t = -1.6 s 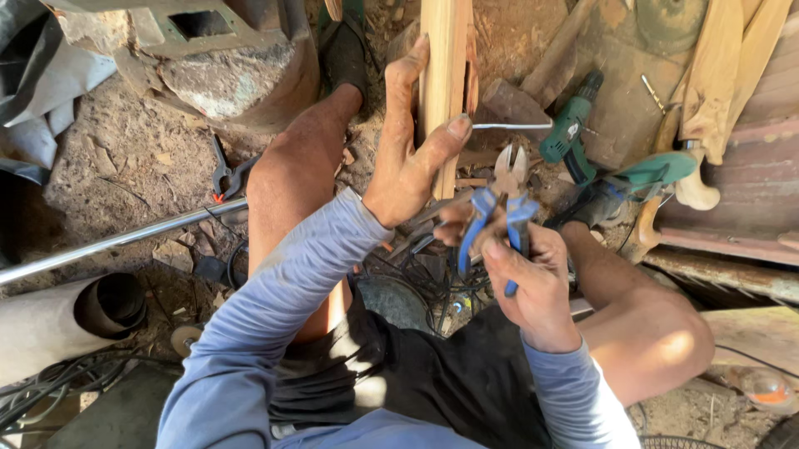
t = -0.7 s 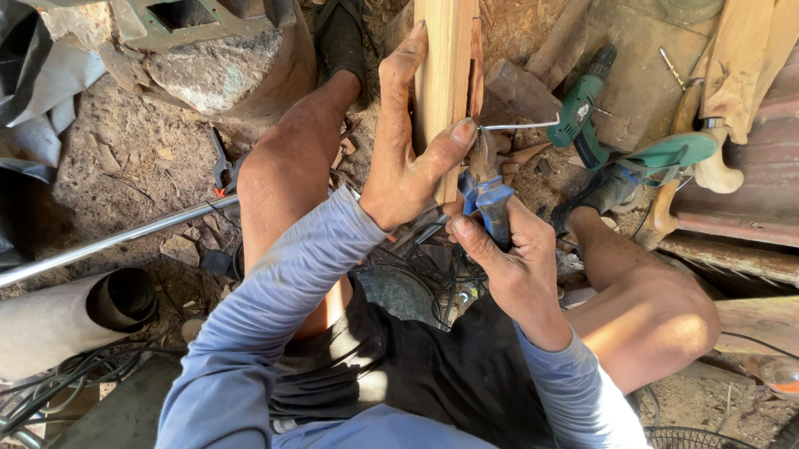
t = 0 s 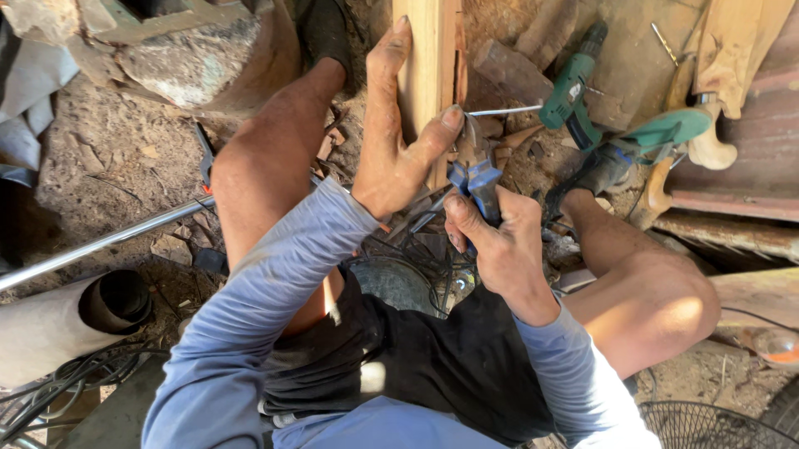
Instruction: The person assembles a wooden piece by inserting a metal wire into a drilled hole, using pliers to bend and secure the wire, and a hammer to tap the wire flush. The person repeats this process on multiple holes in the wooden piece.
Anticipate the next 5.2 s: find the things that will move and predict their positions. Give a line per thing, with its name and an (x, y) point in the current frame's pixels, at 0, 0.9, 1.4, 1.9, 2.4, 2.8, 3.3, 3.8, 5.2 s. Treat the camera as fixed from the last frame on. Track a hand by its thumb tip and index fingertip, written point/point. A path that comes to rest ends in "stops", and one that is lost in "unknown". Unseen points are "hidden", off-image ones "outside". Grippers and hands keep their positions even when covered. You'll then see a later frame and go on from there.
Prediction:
slotted wooden piece: (432, 77) (431, 121) (445, 125) (448, 121) (440, 114) (441, 110) (440, 112) (440, 114) (482, 94)
blue-handled pliers: (476, 177) (465, 222) stops
thin metal wire: (506, 111) (487, 135) (477, 147) (470, 142) (465, 128) (455, 121) (459, 120) (457, 124) (519, 115)
left hand: (454, 119)/(403, 41) (429, 114)/(432, 103) (437, 114)/(465, 136) (434, 114)/(465, 133) (432, 109)/(459, 126) (434, 104)/(459, 126) (426, 100)/(461, 119) (434, 107)/(445, 99) (485, 125)/(442, 28)
right hand: (451, 201)/(449, 211) (466, 167)/(477, 147) (482, 148)/(492, 144) (475, 148)/(485, 146) (474, 134)/(484, 127) (465, 124)/(469, 119) (467, 119)/(474, 115) (461, 123)/(471, 122) (492, 183)/(511, 79)

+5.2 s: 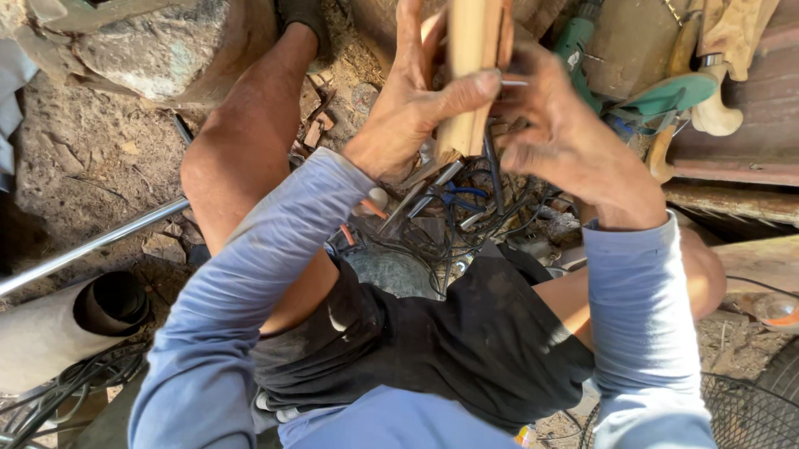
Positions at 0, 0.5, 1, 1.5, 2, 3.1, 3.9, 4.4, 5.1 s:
slotted wooden piece: (472, 62) (451, 80) (436, 91) (395, 109) (394, 125) stops
metal-handled claw hammer: (494, 175) (494, 175) (494, 175) (495, 153) (498, 155) (463, 87) (463, 94) (463, 89) (469, 89)
left hand: (476, 97)/outside (472, 244)/(477, 219) (466, 54)/(441, 0) (414, 66)/(386, 48) (416, 78)/(385, 57) (418, 83)/(390, 65) (419, 83)/(393, 62) (417, 84)/(394, 66) (414, 75)/(387, 51)

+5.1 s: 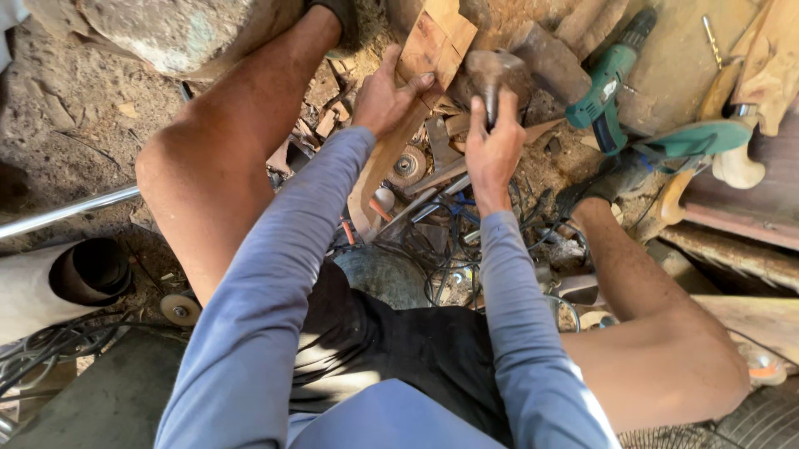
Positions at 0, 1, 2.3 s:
slotted wooden piece: (407, 118) (406, 116) (429, 119)
metal-handled claw hammer: (491, 100) (487, 91) (509, 172)
left hand: (432, 72)/(406, 39) (430, 69)/(401, 61) (433, 49)/(465, 99)
right hand: (478, 99)/(488, 93) (473, 91)/(486, 88) (497, 177)/(509, 174)

